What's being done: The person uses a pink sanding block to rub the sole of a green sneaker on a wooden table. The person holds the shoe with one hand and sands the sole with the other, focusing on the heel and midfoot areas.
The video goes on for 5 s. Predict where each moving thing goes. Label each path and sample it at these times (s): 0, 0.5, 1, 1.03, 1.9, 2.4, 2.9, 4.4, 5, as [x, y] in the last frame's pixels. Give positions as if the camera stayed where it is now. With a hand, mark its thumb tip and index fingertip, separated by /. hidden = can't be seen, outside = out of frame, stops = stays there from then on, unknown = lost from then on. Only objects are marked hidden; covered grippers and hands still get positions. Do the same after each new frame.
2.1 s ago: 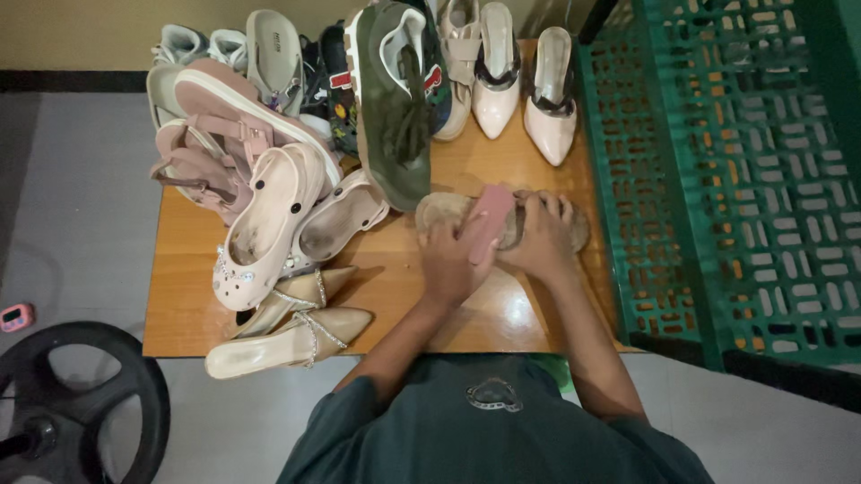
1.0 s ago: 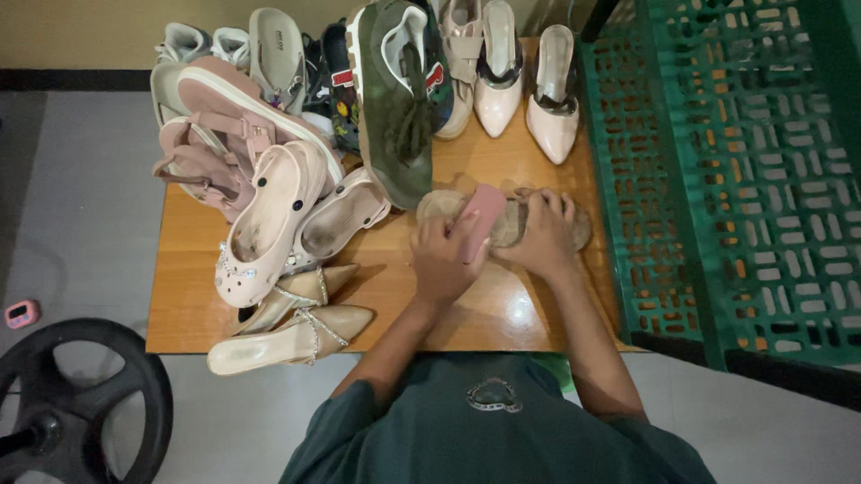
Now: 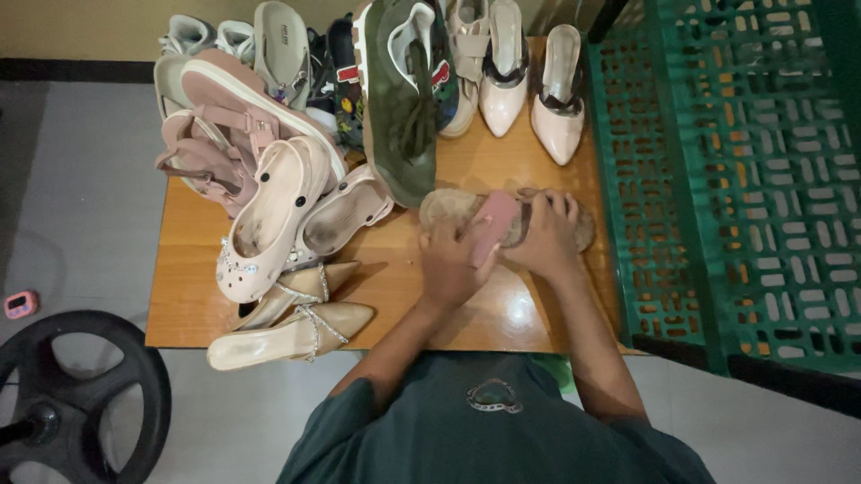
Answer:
pink sanding block: [491, 226] [495, 224] [478, 217] [487, 220] [435, 211] [426, 205] [433, 207] [458, 219] [425, 206]
left hand: [492, 247]/[484, 218] [496, 245]/[490, 216] [484, 236]/[476, 208] [487, 238]/[479, 209] [446, 230]/[434, 203] [439, 223]/[425, 197] [442, 228]/[431, 199] [463, 237]/[455, 208] [439, 226]/[426, 200]
right hand: [490, 250]/[524, 194] [491, 248]/[526, 195] [492, 250]/[525, 195] [491, 250]/[525, 195] [486, 256]/[524, 196] [490, 253]/[528, 195] [489, 255]/[522, 208] [491, 253]/[518, 206] [490, 252]/[521, 213]

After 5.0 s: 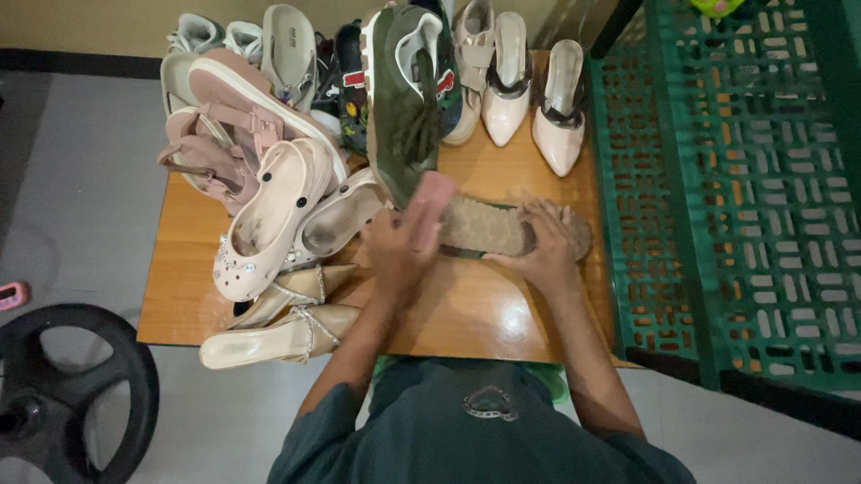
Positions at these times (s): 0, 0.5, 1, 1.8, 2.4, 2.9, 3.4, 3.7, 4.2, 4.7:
pink sanding block: [426, 210] [439, 213] [439, 214] [483, 228] [463, 223] [465, 219] [448, 212] [489, 228] [476, 210] [489, 207]
left hand: [439, 231]/[428, 204] [446, 233]/[436, 203] [445, 232]/[439, 207] [484, 244]/[474, 212] [468, 242]/[460, 211] [466, 240]/[458, 213] [452, 236]/[443, 209] [485, 244]/[476, 215] [478, 235]/[472, 203] [493, 233]/[489, 199]
right hand: [489, 257]/[521, 220] [486, 259]/[521, 216] [486, 259]/[522, 212] [490, 255]/[518, 212] [492, 255]/[519, 212] [490, 256]/[519, 212] [490, 256]/[519, 210] [494, 253]/[517, 209] [562, 298]/[585, 298] [662, 329]/[721, 367]

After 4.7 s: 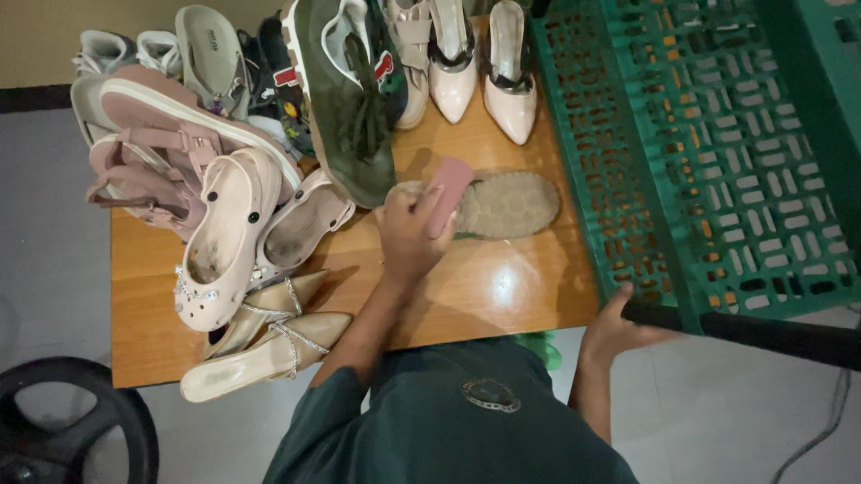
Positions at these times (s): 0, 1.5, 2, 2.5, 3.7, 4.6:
pink sanding block: [444, 196] [451, 187] [449, 185] [439, 184] [401, 196] [400, 207]
green plastic shoe rack: [702, 159] [705, 170] [713, 172] [713, 174] [689, 165] [689, 165]
left hand: [453, 221]/[442, 188] [454, 208]/[446, 175] [455, 208]/[447, 174] [446, 205]/[437, 172] [412, 211]/[396, 183] [409, 228]/[393, 200]
right hand: [635, 291]/[697, 320] [665, 291]/[738, 322] [680, 293]/[740, 330] [683, 291]/[738, 317] [463, 239]/[489, 177] [470, 246]/[490, 176]

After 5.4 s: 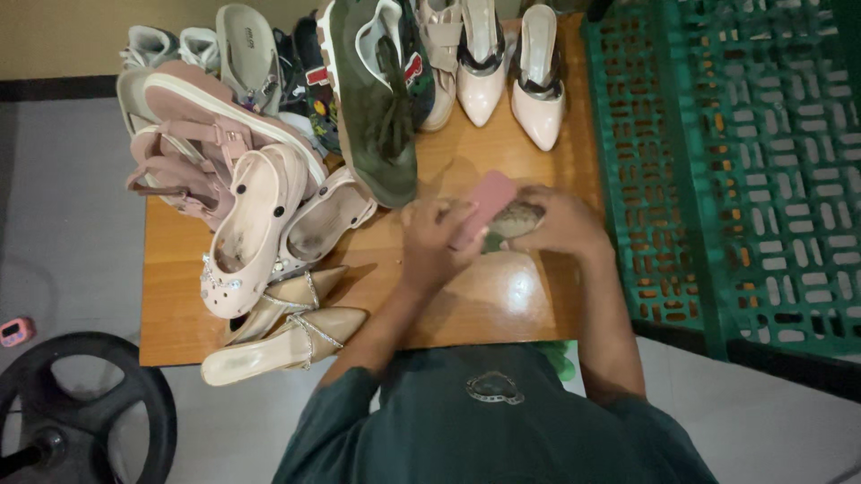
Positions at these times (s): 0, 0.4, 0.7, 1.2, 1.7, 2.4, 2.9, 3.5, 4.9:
pink sanding block: [483, 210] [523, 205] [504, 188] [498, 192] [509, 200] [566, 181] [560, 182] [527, 187] [510, 196]
green sneaker with tan sole: [506, 221] [499, 222] [497, 218] [487, 214] [487, 217] [490, 213] [489, 214] stops
green sneaker with tan sole: [371, 101] [378, 95] [406, 101] stops
left hand: [481, 233]/[470, 206] [516, 236]/[519, 202] [479, 243]/[462, 164] [476, 233]/[460, 181] stops
right hand: [509, 248]/[516, 197] [512, 223]/[544, 152] [508, 209]/[531, 171] [506, 214]/[526, 173] [508, 221]/[532, 188] [548, 200]/[588, 167] [544, 204]/[579, 169] [516, 210]/[529, 178] [506, 218]/[513, 190]

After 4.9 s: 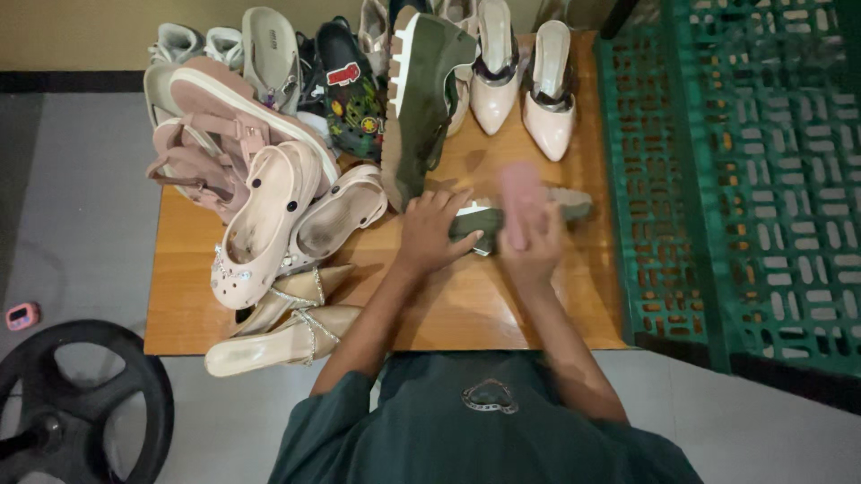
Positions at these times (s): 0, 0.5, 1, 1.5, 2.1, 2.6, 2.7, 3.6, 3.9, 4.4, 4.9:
pink sanding block: [521, 204] [510, 206] [525, 206] [541, 202] [559, 193] [512, 206] [529, 200] [563, 194] [515, 206] [552, 197] [568, 195]
right hand: [516, 226]/[524, 199] [511, 229]/[520, 201] [520, 230]/[532, 200] [532, 223]/[545, 193] [539, 218]/[558, 189] [512, 227]/[521, 200] [522, 223]/[533, 195] [543, 215]/[560, 187] [514, 230]/[523, 204] [537, 215]/[548, 190] [549, 214]/[565, 188]

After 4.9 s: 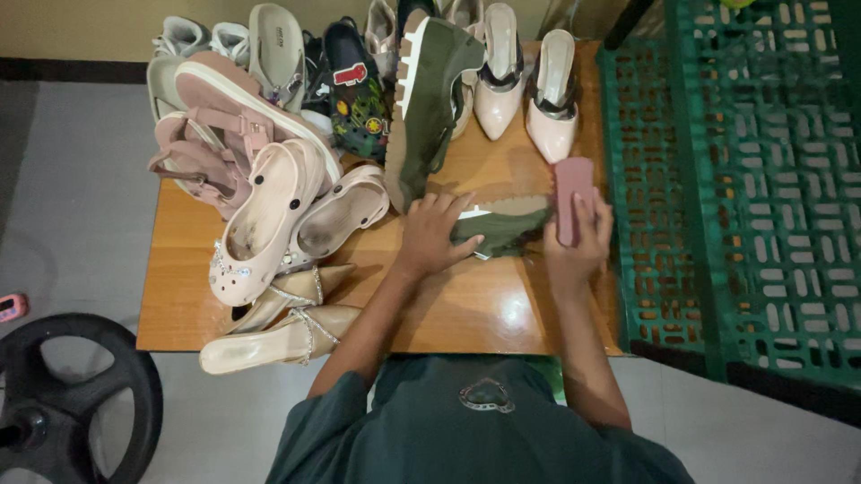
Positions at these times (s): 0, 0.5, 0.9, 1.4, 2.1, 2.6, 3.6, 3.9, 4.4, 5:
pink sanding block: [574, 200] [558, 201] [573, 202] [554, 207] [555, 205] [573, 204] [572, 204] [549, 204] stops
left hand: [480, 241]/[471, 191] [482, 242]/[472, 193] [481, 241]/[471, 191] [479, 240]/[472, 194] [469, 244]/[474, 207] [469, 245]/[474, 211] [463, 239]/[471, 218] stops
right hand: [555, 219]/[573, 193] [540, 220]/[557, 196] [554, 219]/[574, 194] [541, 224]/[558, 197] [545, 224]/[557, 198] [556, 222]/[572, 195] [552, 221]/[571, 197] [540, 224]/[546, 200] [535, 229]/[550, 205] [532, 228]/[545, 204]

